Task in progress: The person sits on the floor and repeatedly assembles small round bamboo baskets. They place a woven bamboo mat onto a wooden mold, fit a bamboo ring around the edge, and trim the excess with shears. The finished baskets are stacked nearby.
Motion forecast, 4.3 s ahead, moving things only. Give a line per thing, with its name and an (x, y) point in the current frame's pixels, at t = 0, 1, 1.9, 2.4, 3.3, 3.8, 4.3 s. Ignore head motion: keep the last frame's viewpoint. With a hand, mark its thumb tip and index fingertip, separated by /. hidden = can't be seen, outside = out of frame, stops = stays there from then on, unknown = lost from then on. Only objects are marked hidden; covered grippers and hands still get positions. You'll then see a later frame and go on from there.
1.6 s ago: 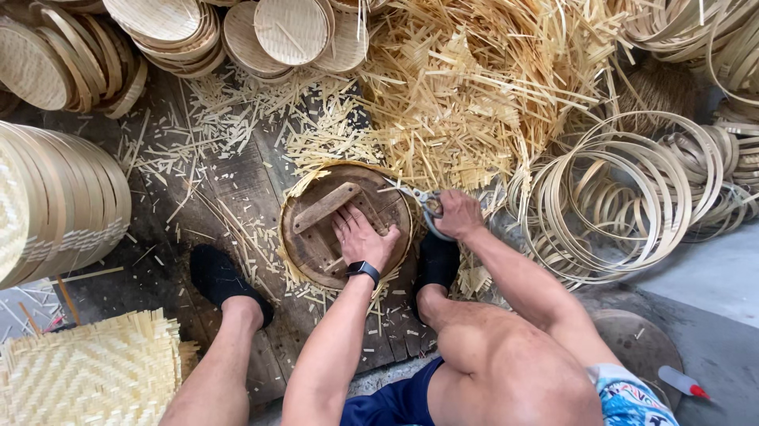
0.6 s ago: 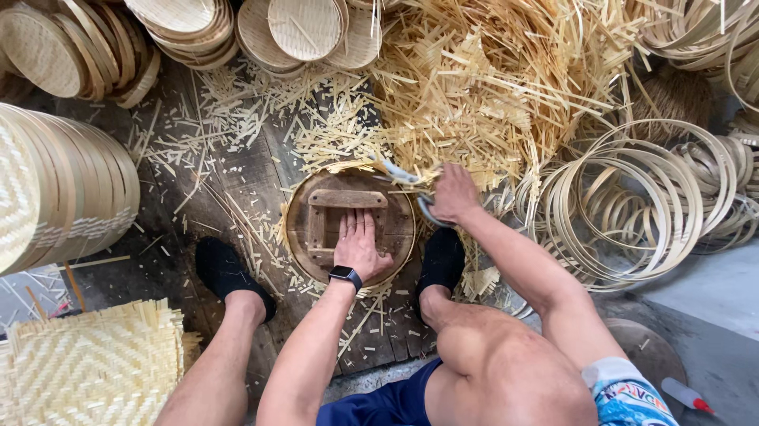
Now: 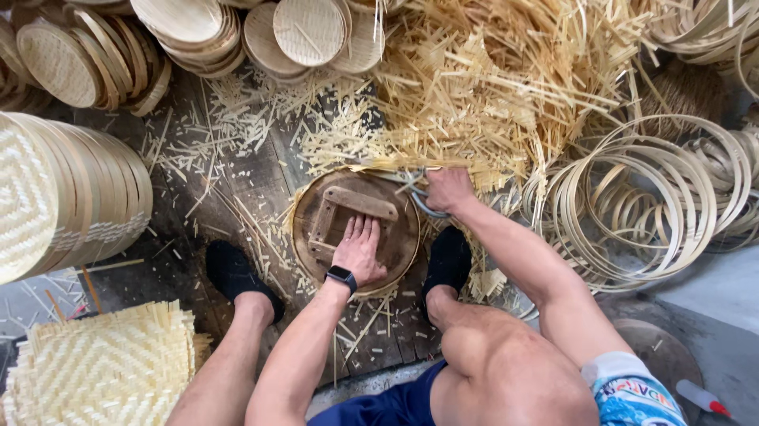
grey metal shears: (412, 182) (399, 181) (399, 177) (403, 178) (392, 172) (397, 176) (397, 178)
left hand: (382, 270)/(372, 216) (393, 223)/(342, 195) (388, 254)/(370, 201) (378, 263)/(380, 211) (399, 239)/(358, 205) (392, 260)/(365, 214) (380, 272)/(370, 220)
right hand: (436, 188)/(440, 183) (428, 189)/(430, 176) (428, 189)/(430, 176) (433, 182)/(429, 171) (419, 186)/(422, 169) (426, 187)/(428, 173) (425, 188)/(430, 173)

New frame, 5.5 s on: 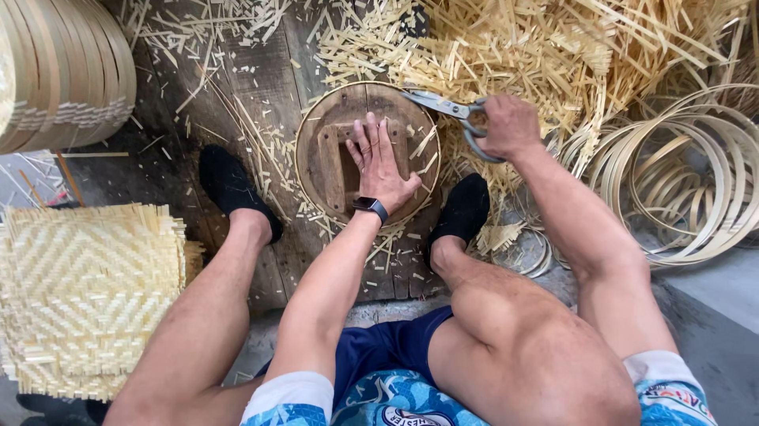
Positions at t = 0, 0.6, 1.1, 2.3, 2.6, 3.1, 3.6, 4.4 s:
grey metal shears: (460, 114) (541, 100) (538, 111) stops
round wooden mold: (366, 154) (379, 160) (378, 165) (376, 158) (377, 141) (378, 139) (379, 138) (449, 160)
round woven bamboo basket: (366, 154) (379, 160) (375, 164) (376, 158) (377, 141) (378, 138) (379, 138) (416, 117)
left hand: (417, 174)/(379, 118) (398, 98)/(386, 76) (416, 97)/(402, 90) (311, 162)/(312, 175) (324, 172)/(323, 184) (370, 206)/(362, 206) (346, 188)/(341, 189) (383, 182)/(360, 137)
right hand: (467, 126)/(488, 108) (522, 136)/(552, 116) (440, 151)/(444, 156) (438, 180)/(451, 164) (446, 150)/(449, 143) (445, 150)/(450, 151) (505, 113)/(504, 113) (521, 134)/(472, 121)

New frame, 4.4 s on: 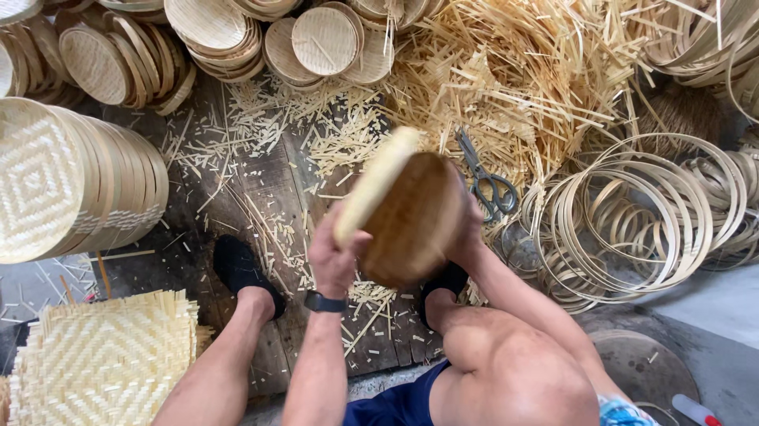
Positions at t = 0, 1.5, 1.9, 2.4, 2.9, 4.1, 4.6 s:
round wooden mold: (413, 220) hidden hidden (347, 204) stops
round woven bamboo basket: (375, 186) (349, 210) (338, 201) (200, 137) (16, 224) (33, 171) (33, 171)
left hand: (355, 238)/(334, 206) (293, 232)/(281, 228) (376, 265)/(386, 243) (196, 210)/(202, 202) (81, 225)/(78, 207) (278, 273)/(273, 252) (278, 269)/(274, 253)
right hand: (464, 191)/(427, 189) (417, 231)/(418, 230) (412, 245)/(410, 245) (416, 256)/(416, 251) (420, 258)/(420, 254) (417, 247)/(417, 243) (416, 245)/(416, 240)

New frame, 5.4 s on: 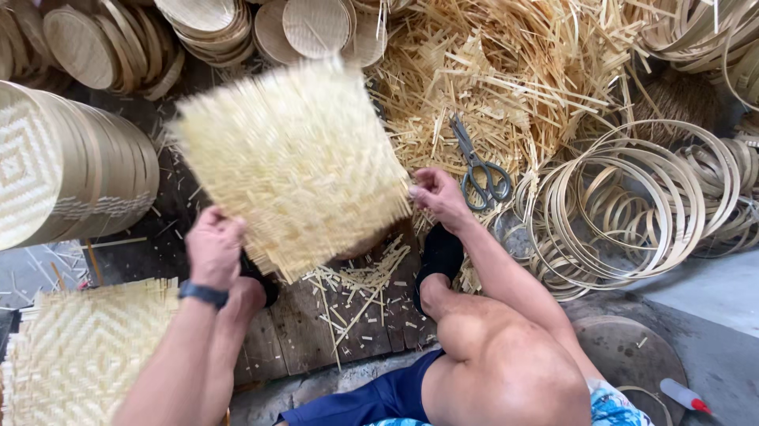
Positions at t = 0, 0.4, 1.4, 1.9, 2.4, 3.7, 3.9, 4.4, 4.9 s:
square woven bamboo mat: (294, 166) (343, 215) (332, 191) (371, 196) (330, 192) (357, 180) stops
thin bamboo ring: hidden hidden hidden hidden hidden (682, 192) (713, 189) (440, 125) (356, 98)
left hand: (241, 225)/(236, 211) (282, 232)/(277, 225) (279, 216)/(266, 220) (374, 249)/(374, 248) (276, 215)/(254, 207) (362, 241)/(344, 197) (369, 205)/(338, 171) (283, 165)/(314, 170) (240, 167)/(265, 192)
right hand: (410, 188)/(413, 173) (403, 195)/(407, 189) (351, 230)/(342, 198) (351, 229)/(342, 198) (351, 228)/(341, 195) (650, 236)/(651, 239) (664, 231)/(662, 233) (645, 91)/(594, 120) (529, 86)/(492, 122)

